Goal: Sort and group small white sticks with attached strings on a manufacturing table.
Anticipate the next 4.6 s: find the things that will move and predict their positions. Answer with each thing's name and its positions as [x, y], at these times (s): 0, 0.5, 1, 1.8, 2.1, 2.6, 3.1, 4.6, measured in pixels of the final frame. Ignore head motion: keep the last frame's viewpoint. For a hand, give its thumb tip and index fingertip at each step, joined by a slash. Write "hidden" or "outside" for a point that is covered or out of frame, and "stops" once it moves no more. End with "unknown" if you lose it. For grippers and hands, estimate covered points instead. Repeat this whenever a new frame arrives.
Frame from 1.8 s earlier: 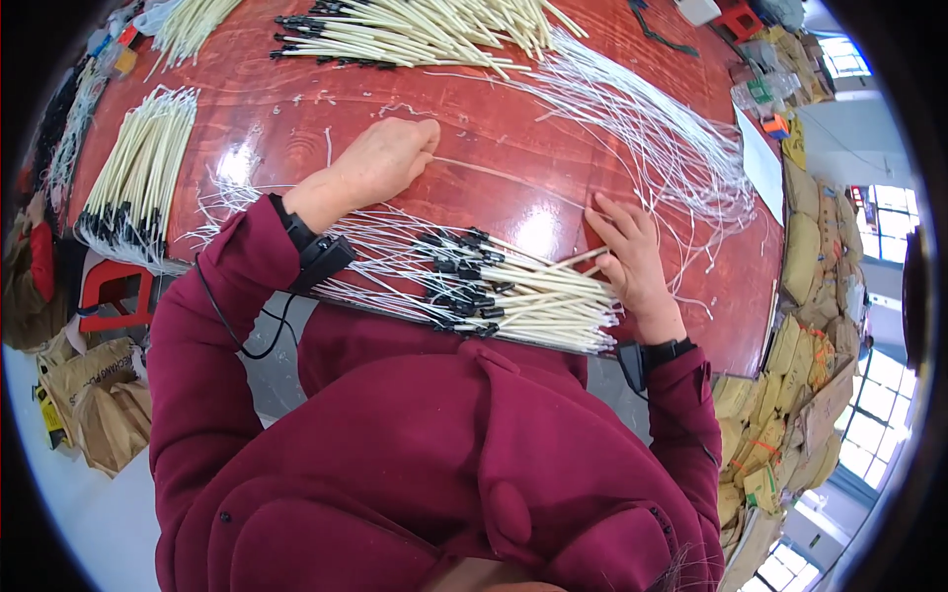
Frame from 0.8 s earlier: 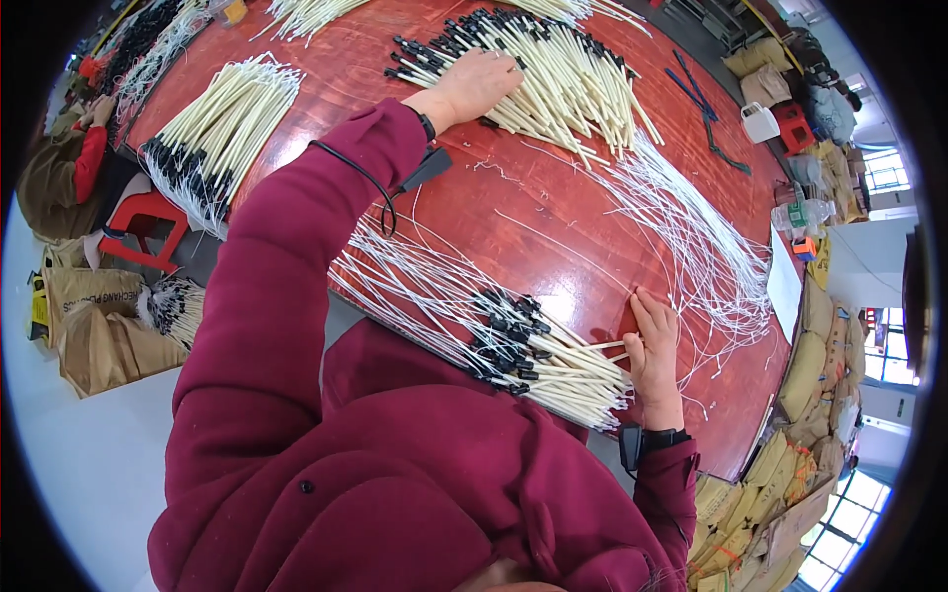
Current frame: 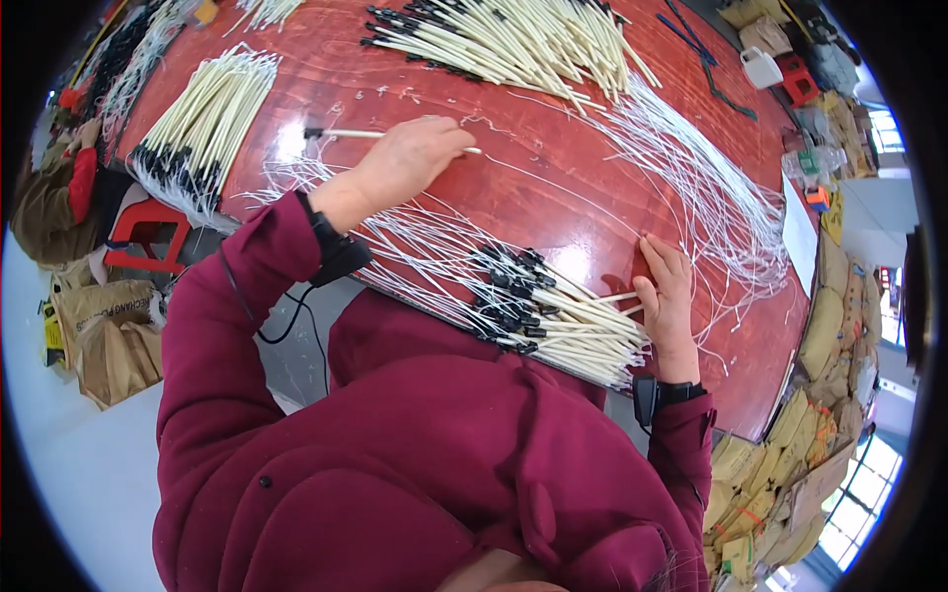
cream stick with black tip: [393, 138] [403, 126] [411, 124] [558, 185] [559, 185] [594, 293] [594, 293] [597, 271]
white string: [566, 189] [570, 189] [570, 188] [573, 186] [557, 179] [424, 194] hidden [453, 201]
white string: hidden hidden hidden hidden hidden hidden [651, 185] [548, 198]
left hand: [453, 156]/[466, 145] [462, 150]/[472, 141] [470, 150]/[479, 144] [489, 162]/[485, 135] [486, 152]/[477, 142] [270, 139]/[261, 135] [617, 184]/[623, 169] [554, 254]/[560, 245]
right hand: [633, 277]/[646, 242] [632, 278]/[648, 242] [633, 277]/[647, 240] [615, 232]/[630, 199] [608, 221]/[612, 218] [639, 345]/[650, 336] [644, 230]/[666, 211] [644, 274]/[656, 240]

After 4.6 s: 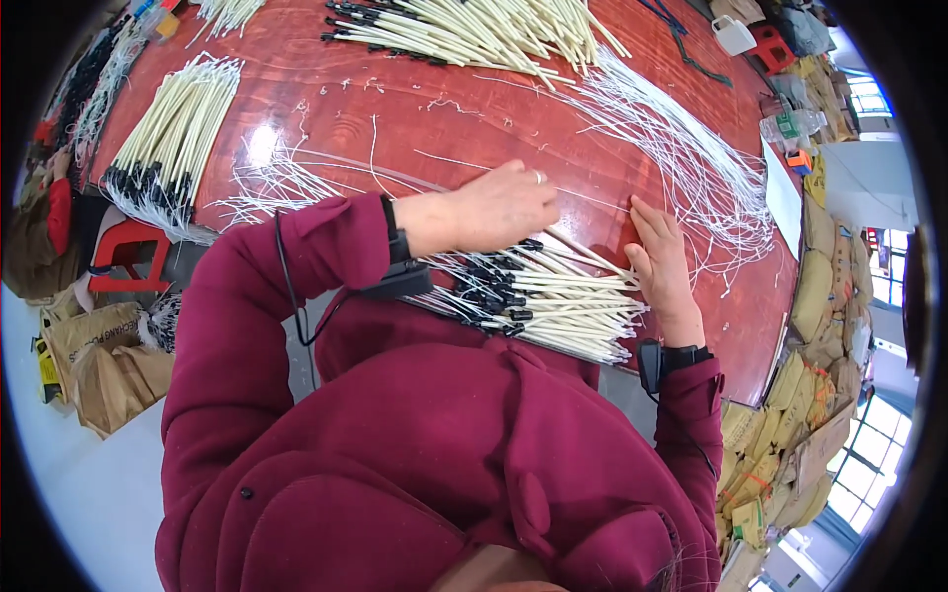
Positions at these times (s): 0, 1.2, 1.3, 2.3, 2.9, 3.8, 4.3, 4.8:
cream stick with black tip: hidden hidden hidden [322, 148] [323, 149] [513, 162] [535, 165] [578, 193]
left hand: [533, 234]/[538, 224] [468, 50]/[471, 44] [467, 55]/[471, 48] [360, 151]/[361, 142] [359, 152]/[359, 145] [542, 180]/[544, 174] [458, 161]/[462, 138] [484, 166]/[489, 145]
right hand: [626, 246]/[635, 212] [632, 236]/[634, 214] [632, 237]/[634, 214] [630, 240]/[634, 211] [631, 241]/[635, 210] [610, 234]/[613, 199] [588, 212]/[599, 169] [612, 215]/[614, 212]

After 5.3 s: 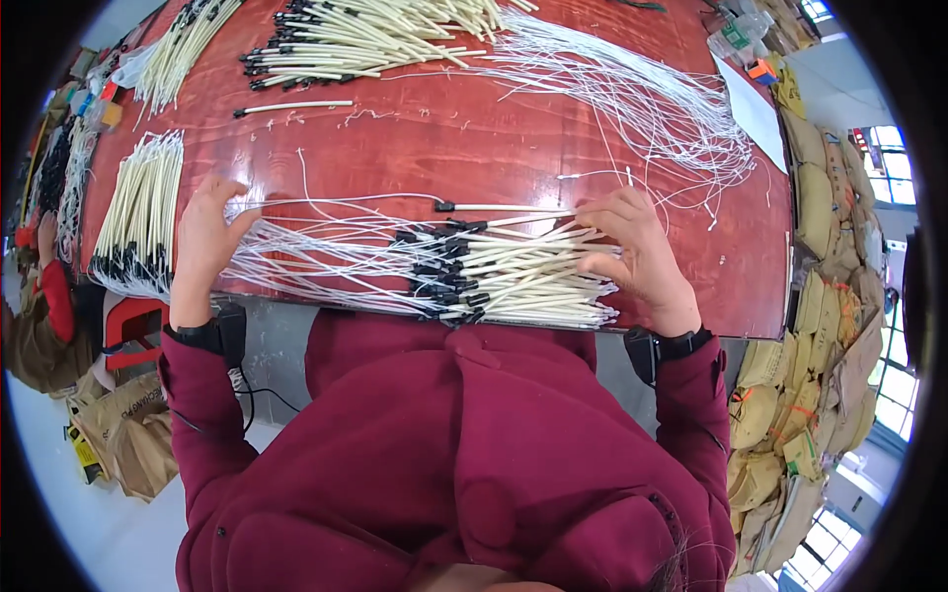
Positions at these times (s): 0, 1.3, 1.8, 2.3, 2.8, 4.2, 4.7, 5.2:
cream stick with black tip: [293, 107] [293, 107] [293, 107] [293, 107] [293, 107] [288, 107] [294, 161] [297, 160]
white string: hidden hidden [645, 110] [627, 149] [538, 149] [481, 150] stops
left hand: [249, 202]/[241, 189] [589, 104]/[587, 95] [631, 116]/[631, 116] [580, 146]/[579, 142] [491, 147]/[490, 144] [327, 106]/[328, 98] [342, 152]/[342, 144] [345, 149]/[345, 142]
right hand: [587, 245]/[587, 225] [627, 174]/[631, 147] [640, 190]/[648, 163] [644, 193]/[657, 162] [579, 179]/[584, 141] [596, 183]/[585, 157] stops

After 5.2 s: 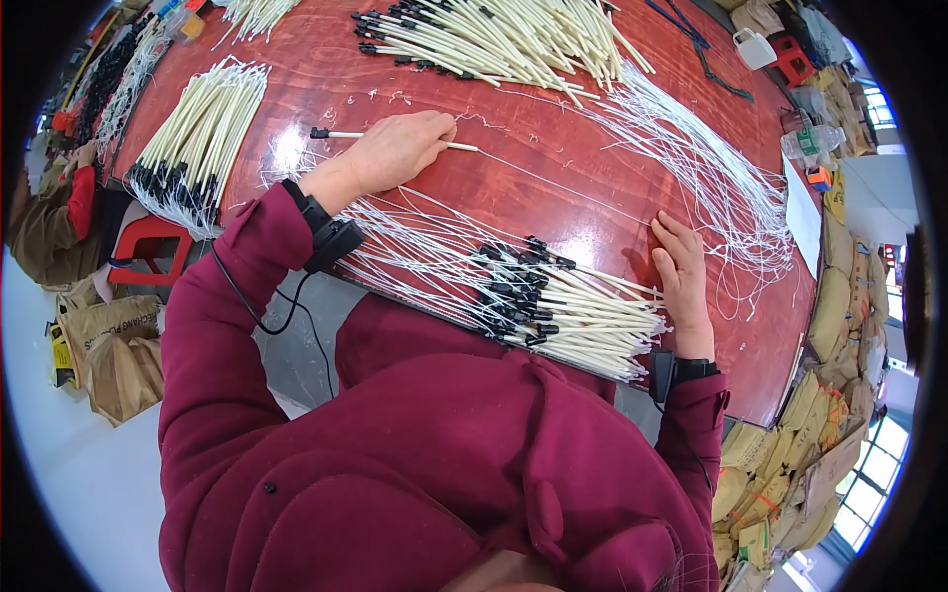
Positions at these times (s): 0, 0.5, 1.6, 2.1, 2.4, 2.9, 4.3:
cream stick with black tip: [394, 139] [440, 139] [582, 198] [604, 273] [604, 273] [604, 273] hidden
white string: [563, 186] [568, 183] [477, 118] [398, 187] hidden hidden hidden
white string: hidden hidden hidden [630, 226] [630, 226] [627, 242] [599, 198]
left hand: [442, 144]/[443, 137] [487, 156]/[495, 148] [415, 64]/[406, 61] [258, 143]/[254, 137] [520, 157]/[524, 137] [619, 238]/[624, 231] [526, 161]/[514, 158]
right hand: [657, 249]/[655, 222] [651, 248]/[653, 222] [635, 227]/[638, 224] [647, 310]/[655, 305] [674, 284]/[675, 278] [672, 278]/[685, 254] [658, 268]/[675, 237]

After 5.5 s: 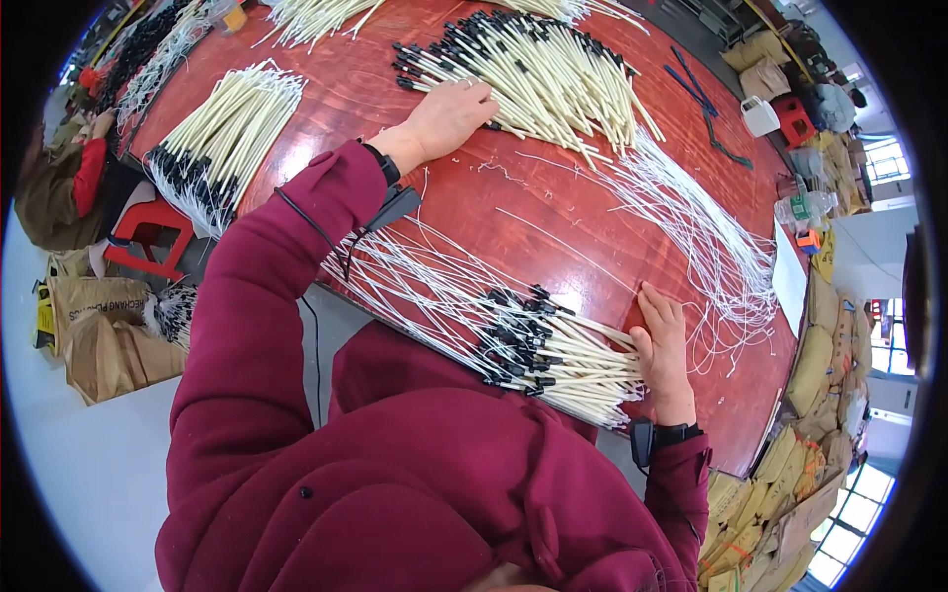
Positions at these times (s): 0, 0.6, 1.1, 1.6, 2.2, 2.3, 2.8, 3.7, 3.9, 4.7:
cream stick with black tip: [459, 101] [454, 111] [411, 182] [420, 183] [568, 231] [578, 240] [563, 248] [595, 324] [595, 324] hidden
white string: [569, 246] [570, 243] [570, 241] [572, 242] [573, 237] [574, 237] [504, 188] hidden hidden hidden
white string: hidden hidden hidden hidden hidden hidden hidden hidden [625, 206] [560, 249]
left hand: [478, 117]/[491, 107] [505, 156]/[521, 149] [470, 204]/[481, 196] [480, 206]/[490, 198] [592, 261]/[602, 242] [560, 222]/[563, 197] [479, 149]/[476, 141] [571, 208]/[564, 190] [608, 216]/[599, 202] [490, 254]/[492, 242]

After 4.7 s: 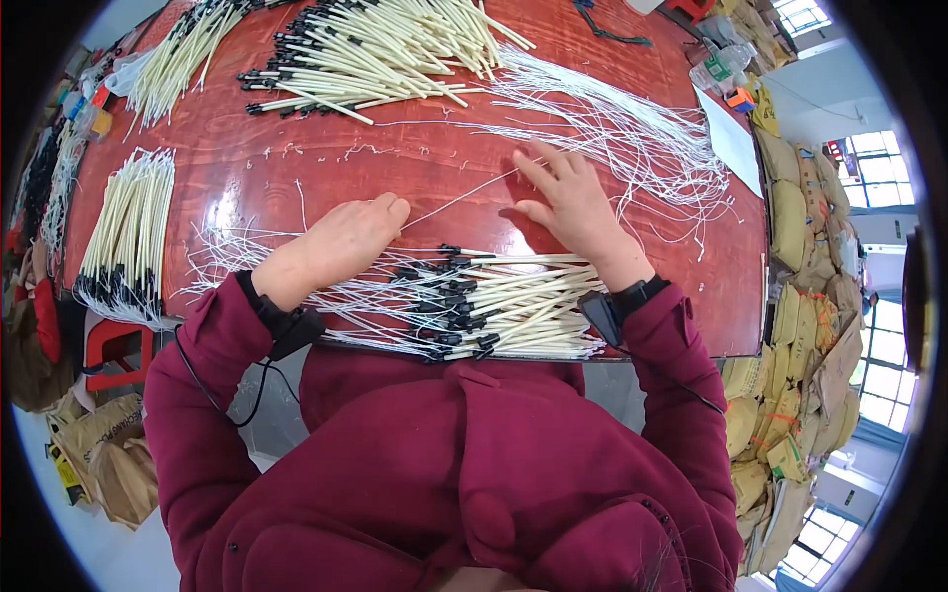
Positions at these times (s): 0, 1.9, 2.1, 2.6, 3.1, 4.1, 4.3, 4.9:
cream stick with black tip: hidden [251, 231] [254, 229] [365, 185] [527, 262] stops
white string: [459, 198] [448, 194] [450, 193] [454, 182] [428, 185] [344, 238] hidden hidden
left hand: [391, 233]/[388, 221] [326, 202]/[326, 195] [330, 201]/[329, 194] [454, 191]/[453, 184] [371, 182]/[359, 157] [274, 187]/[267, 163] [498, 223]/[495, 200] [509, 160]/[515, 151]
right hand: [527, 203]/[527, 155] [560, 222]/[553, 201] [560, 222]/[553, 200] [540, 231]/[537, 193] [526, 204]/[525, 160] [600, 289]/[603, 276] [599, 245]/[599, 229] [592, 233]/[594, 212]

